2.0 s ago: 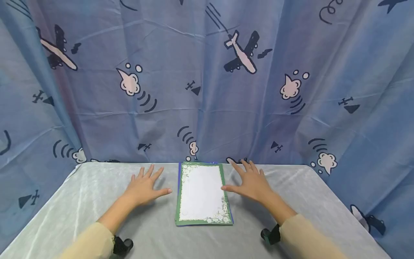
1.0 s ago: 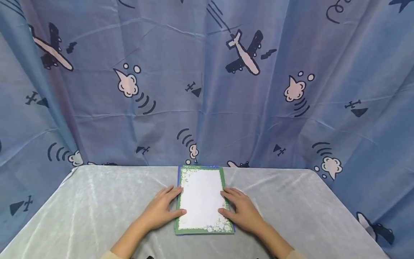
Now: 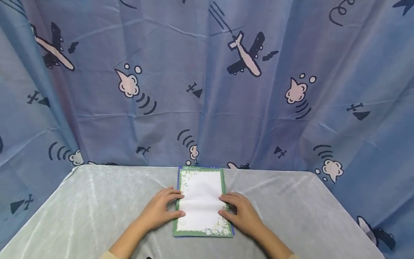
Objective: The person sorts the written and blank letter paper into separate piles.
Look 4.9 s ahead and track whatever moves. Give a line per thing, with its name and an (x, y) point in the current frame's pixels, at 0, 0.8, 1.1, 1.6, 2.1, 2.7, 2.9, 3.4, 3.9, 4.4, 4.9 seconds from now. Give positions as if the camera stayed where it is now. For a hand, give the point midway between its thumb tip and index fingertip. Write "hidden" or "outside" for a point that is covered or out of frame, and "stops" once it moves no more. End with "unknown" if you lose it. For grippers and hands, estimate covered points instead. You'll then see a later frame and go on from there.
green-bordered blank letter paper: (202, 202) (203, 209) (203, 211) (202, 211) (203, 211) (202, 209) (204, 206) (231, 192) (256, 181) (258, 191) (254, 195)
left hand: (192, 204) (196, 208) (198, 209) (198, 209) (200, 209) (198, 206) (201, 203) (225, 189) (250, 178) (254, 185) (256, 196)
right hand: (226, 204) (224, 208) (223, 210) (223, 210) (222, 210) (224, 208) (227, 205) (252, 190) (279, 179) (279, 185) (274, 194)

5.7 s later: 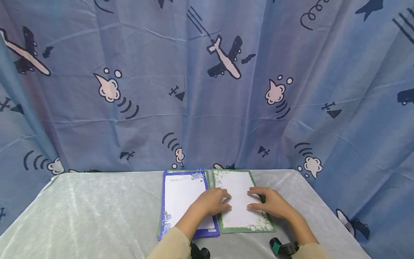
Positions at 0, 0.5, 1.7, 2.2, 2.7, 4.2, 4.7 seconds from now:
left hand: (238, 202) (230, 200) (188, 196) (189, 204) (189, 204) (190, 206) (187, 198)
right hand: (254, 198) (254, 199) (202, 196) (202, 201) (201, 203) (202, 204) (204, 197)

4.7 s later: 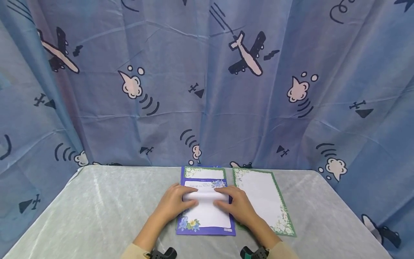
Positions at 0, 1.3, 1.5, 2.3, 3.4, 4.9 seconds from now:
purple-bordered written letter paper: (206, 201) (209, 191) (208, 189) (198, 183) (170, 176) (151, 197)
left hand: (205, 195) (202, 182) (203, 181) (192, 171) (150, 161) (137, 183)
right hand: (221, 195) (232, 179) (232, 179) (228, 170) (202, 158) (179, 183)

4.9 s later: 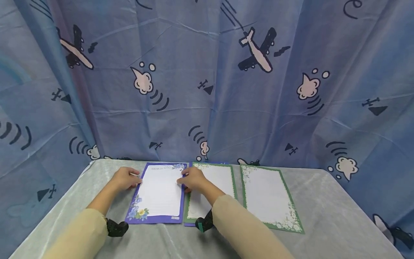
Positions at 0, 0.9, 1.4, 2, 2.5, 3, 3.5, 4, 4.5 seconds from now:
green-bordered blank letter paper: (211, 193) (211, 193) (211, 193) (211, 193) (217, 194) (215, 193) (216, 192) (218, 188) (220, 185)
left hand: (146, 178) (203, 176) (208, 179) (208, 185) (207, 184) (208, 185) (207, 184) (204, 182) (206, 176)
right hand: (187, 178) (234, 180) (242, 179) (242, 185) (243, 185) (242, 184) (243, 184) (246, 179) (251, 175)

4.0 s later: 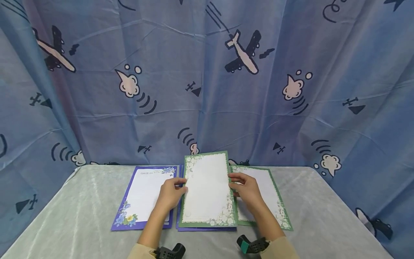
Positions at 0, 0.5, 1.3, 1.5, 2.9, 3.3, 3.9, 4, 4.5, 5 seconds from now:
green-bordered blank letter paper: (208, 189) (210, 187) (238, 178) (244, 178) (258, 196) stops
left hand: (194, 184) (196, 178) (223, 169) (229, 169) (243, 188) (245, 188) (228, 174) (221, 173) (197, 176) (191, 182)
right hand: (236, 179) (240, 175) (268, 166) (274, 166) (282, 189) (281, 190) (273, 176) (271, 174) (242, 174) (234, 179)

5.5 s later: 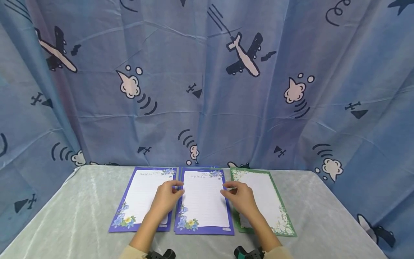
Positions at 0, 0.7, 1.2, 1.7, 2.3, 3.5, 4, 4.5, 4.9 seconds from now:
purple-bordered written letter paper: (204, 200) (203, 200) (203, 200) (203, 200) (203, 199) (201, 193) (188, 190) (160, 190) (149, 192)
left hand: (191, 187) (191, 192) (189, 191) (189, 192) (189, 192) (187, 184) (175, 178) (150, 177) (139, 180)
right hand: (229, 188) (230, 193) (229, 192) (229, 192) (232, 191) (231, 184) (217, 180) (190, 180) (179, 184)

